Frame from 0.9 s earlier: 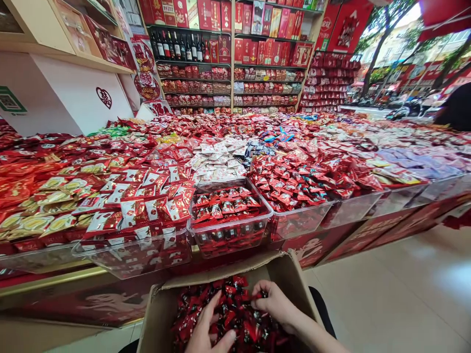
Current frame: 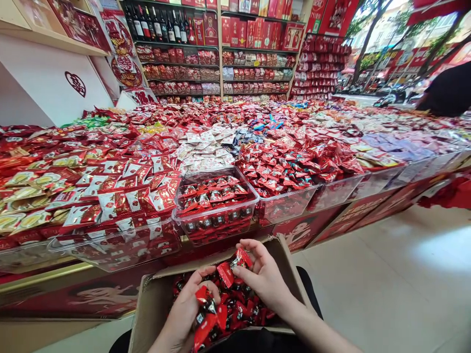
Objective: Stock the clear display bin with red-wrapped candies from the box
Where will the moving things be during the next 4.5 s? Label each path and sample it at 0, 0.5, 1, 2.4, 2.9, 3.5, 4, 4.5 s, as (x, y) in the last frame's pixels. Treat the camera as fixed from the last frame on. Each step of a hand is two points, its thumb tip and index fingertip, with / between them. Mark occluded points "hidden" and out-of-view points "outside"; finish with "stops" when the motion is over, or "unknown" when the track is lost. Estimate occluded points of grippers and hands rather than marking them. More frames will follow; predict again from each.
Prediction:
handful of red-wrapped candies: (206, 316) (219, 304) (223, 311) hidden hidden (210, 302) (219, 307) (208, 313)
red-wrapped candy: (241, 260) (221, 282) (224, 271) hidden hidden hidden hidden hidden
red-wrapped candy: hidden hidden hidden hidden hidden (199, 274) (216, 260) (216, 261)
left hand: (217, 284)/(214, 274) (219, 289)/(221, 294) (214, 273)/(225, 270) unknown
right hand: (236, 270)/(241, 245) (227, 281)/(227, 280) (233, 259)/(239, 262) (190, 187)/(192, 190) (188, 193)/(187, 192) (205, 281)/(201, 271) (221, 260)/(228, 266) (234, 268)/(223, 266)

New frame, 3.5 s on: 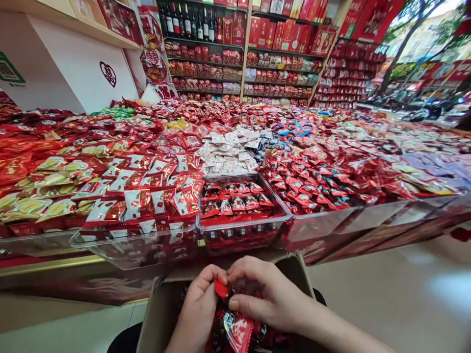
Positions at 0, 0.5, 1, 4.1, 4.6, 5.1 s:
handful of red-wrapped candies: (235, 329) (248, 340) (236, 344) hidden hidden (214, 338)
red-wrapped candy: (224, 292) (244, 279) (245, 281) hidden hidden hidden
left hand: (229, 283)/(224, 288) (247, 285)/(242, 294) (232, 270)/(242, 272) unknown
right hand: (233, 305)/(227, 290) (252, 283)/(256, 289) (267, 294)/(256, 292) (211, 198)/(209, 191) (218, 193)/(210, 177) (236, 277)/(221, 270)

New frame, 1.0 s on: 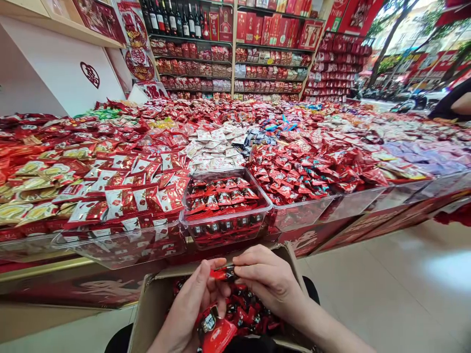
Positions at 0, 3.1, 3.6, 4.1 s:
handful of red-wrapped candies: (215, 329) hidden hidden (192, 325)
right hand: (245, 282)/(234, 280) (197, 196)/(196, 190) (205, 190)/(196, 175) (208, 266)/(195, 260)

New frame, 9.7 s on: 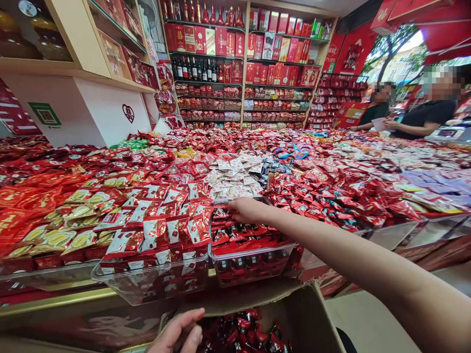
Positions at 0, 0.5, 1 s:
right hand: (234, 216)/(230, 214) (231, 218)/(229, 210) (247, 327)/(259, 308)

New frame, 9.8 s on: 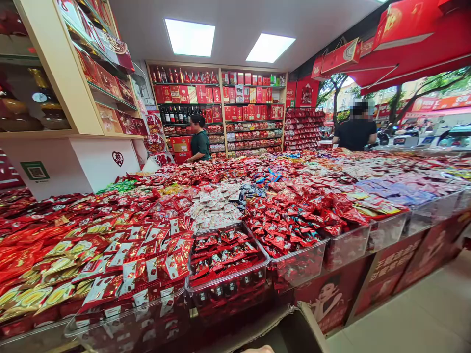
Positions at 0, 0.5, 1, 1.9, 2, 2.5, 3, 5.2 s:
red-wrapped candy: hidden hidden (229, 340) (241, 249) hidden hidden hidden hidden

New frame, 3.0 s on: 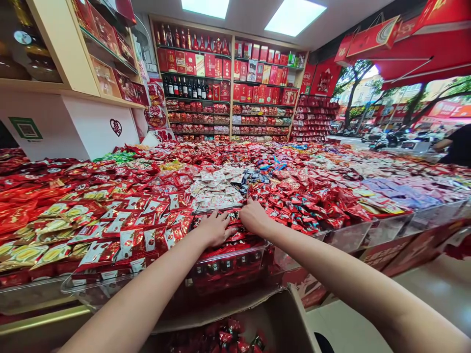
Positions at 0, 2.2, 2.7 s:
red-wrapped candy: hidden (234, 352) (239, 337)
left hand: (237, 231)/(233, 219) outside/(226, 325) (240, 344)/(239, 330)
right hand: (242, 216)/(244, 218) outside outside/(244, 346)

